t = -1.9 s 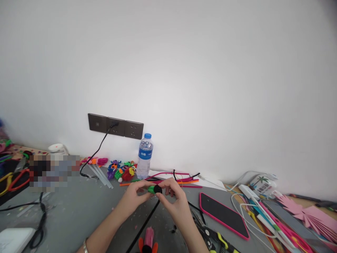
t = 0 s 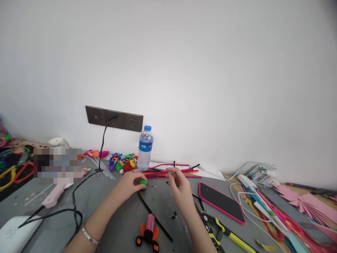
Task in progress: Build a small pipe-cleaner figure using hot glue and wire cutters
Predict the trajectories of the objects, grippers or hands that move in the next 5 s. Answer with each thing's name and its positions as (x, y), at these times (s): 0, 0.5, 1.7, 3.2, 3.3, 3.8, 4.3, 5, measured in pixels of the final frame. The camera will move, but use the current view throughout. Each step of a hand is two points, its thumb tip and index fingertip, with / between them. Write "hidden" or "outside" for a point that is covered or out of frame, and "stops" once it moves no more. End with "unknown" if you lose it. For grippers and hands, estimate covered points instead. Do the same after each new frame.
green and black pipe-cleaner figure: (143, 183) (144, 184) (142, 182) (143, 183) (142, 181) (145, 179) (149, 185) (149, 175)
left hand: (146, 185)/(147, 183) (146, 184)/(147, 184) (146, 183)/(146, 177) (146, 182)/(146, 180) (145, 178)/(145, 176) (145, 171)/(147, 172) (150, 176)/(151, 179) (148, 177)/(148, 170)
right hand: (170, 173)/(166, 171) (168, 174)/(164, 171) (158, 195)/(155, 197) (159, 196)/(159, 198) (160, 191)/(161, 193) (198, 174)/(171, 167) (164, 176)/(161, 177) (161, 178)/(163, 181)

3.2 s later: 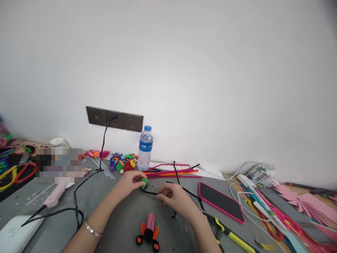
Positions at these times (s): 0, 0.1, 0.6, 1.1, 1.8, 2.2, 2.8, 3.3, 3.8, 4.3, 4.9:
green and black pipe-cleaner figure: (144, 183) (143, 181) (145, 179) (149, 185) (149, 175) (148, 176) (144, 189) stops
left hand: (146, 182)/(147, 180) (145, 178)/(145, 176) (145, 171)/(148, 172) (150, 176)/(152, 179) (148, 177)/(148, 170) (146, 172)/(147, 172) (148, 180)/(140, 186) (148, 184)/(144, 187) (148, 184)/(142, 187) unknown
right hand: (159, 196)/(159, 198) (160, 191)/(161, 193) (198, 174)/(171, 167) (164, 176)/(161, 177) (162, 178)/(163, 181) (174, 169)/(169, 173) (180, 169)/(180, 179) (164, 179)/(161, 185) unknown

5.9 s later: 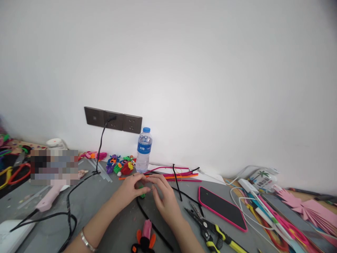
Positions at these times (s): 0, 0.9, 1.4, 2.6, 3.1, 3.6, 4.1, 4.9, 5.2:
green and black pipe-cleaner figure: (142, 193) (143, 186) (138, 178) (144, 188) (141, 177) (143, 186) (146, 194) stops
left hand: (149, 189)/(148, 185) (144, 185)/(145, 180) (142, 172)/(139, 175) (144, 189)/(148, 181) (143, 179)/(141, 175) (145, 187)/(146, 183) (144, 196)/(149, 193) (145, 195)/(147, 193) (145, 194)/(146, 194)
right hand: (155, 187)/(146, 181) (159, 184)/(152, 177) (157, 182)/(154, 176) (183, 169)/(179, 171) (184, 169)/(183, 166) (166, 174)/(162, 177) (157, 180)/(159, 189) (163, 178)/(162, 185) (162, 178)/(162, 186)

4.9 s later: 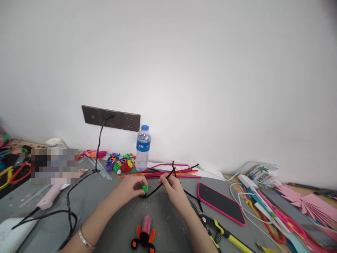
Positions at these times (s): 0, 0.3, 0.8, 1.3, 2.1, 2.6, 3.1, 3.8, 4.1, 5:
green and black pipe-cleaner figure: (145, 190) (145, 190) (145, 190) (146, 186) (149, 181) (145, 171) (146, 173) (157, 197) (158, 200) (145, 172)
left hand: (144, 192)/(146, 190) (144, 191)/(145, 191) (143, 191)/(144, 191) (148, 184)/(148, 181) (147, 177)/(146, 176) (144, 173)/(139, 169) (147, 173)/(140, 175) (156, 197)/(153, 194) (155, 198)/(155, 195) (144, 169)/(141, 173)
right hand: (161, 175)/(161, 183) (161, 175)/(161, 183) (161, 175)/(161, 183) (165, 172)/(163, 179) (167, 174)/(167, 178) (159, 178)/(161, 182) (156, 182)/(159, 185) (162, 176)/(163, 183) (159, 179)/(160, 185) (159, 178)/(159, 176)

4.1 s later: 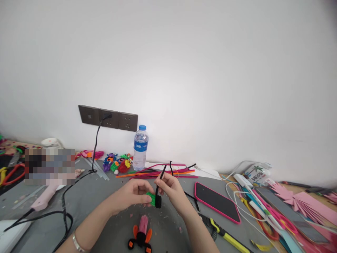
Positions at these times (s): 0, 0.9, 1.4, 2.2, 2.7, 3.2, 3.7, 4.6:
green and black pipe-cleaner figure: (154, 200) (142, 172) (145, 174) (151, 192) (153, 198) (154, 194) (153, 183) (151, 178)
left hand: (152, 198)/(152, 195) (141, 169)/(138, 173) (146, 175)/(139, 178) (151, 192)/(150, 190) (151, 200)/(151, 194) (152, 194)/(150, 190) (150, 185)/(150, 182) (152, 180)/(153, 170)
right hand: (156, 179)/(157, 184) (156, 178)/(156, 176) (157, 179)/(152, 179) (154, 182)/(154, 186) (156, 190)/(156, 193) (158, 186)/(158, 189) (159, 178)/(159, 181) (158, 176)/(157, 180)

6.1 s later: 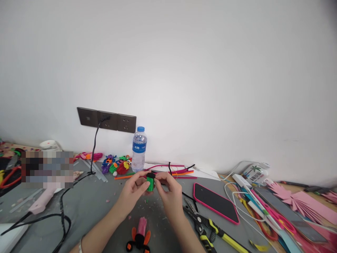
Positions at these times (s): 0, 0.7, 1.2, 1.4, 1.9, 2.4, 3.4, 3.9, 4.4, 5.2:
green and black pipe-cleaner figure: (151, 182) (149, 181) (151, 184) (151, 184) (149, 180) (148, 180) (147, 181) (145, 189) (148, 178) (147, 177)
left hand: (150, 181)/(151, 173) (148, 178)/(149, 173) (149, 181)/(152, 174) (150, 182)/(153, 175) (147, 178)/(151, 172) (147, 178)/(151, 171) (147, 179)/(149, 176) (145, 181)/(145, 188) (150, 183)/(149, 177) (148, 179)/(150, 173)
right hand: (157, 180)/(155, 182) (156, 181)/(154, 183) (158, 182)/(157, 184) (159, 182)/(159, 184) (158, 182)/(157, 184) (161, 174)/(161, 176) (155, 182)/(151, 185) (148, 188)/(150, 190) (152, 179)/(153, 183) (150, 182)/(152, 184)

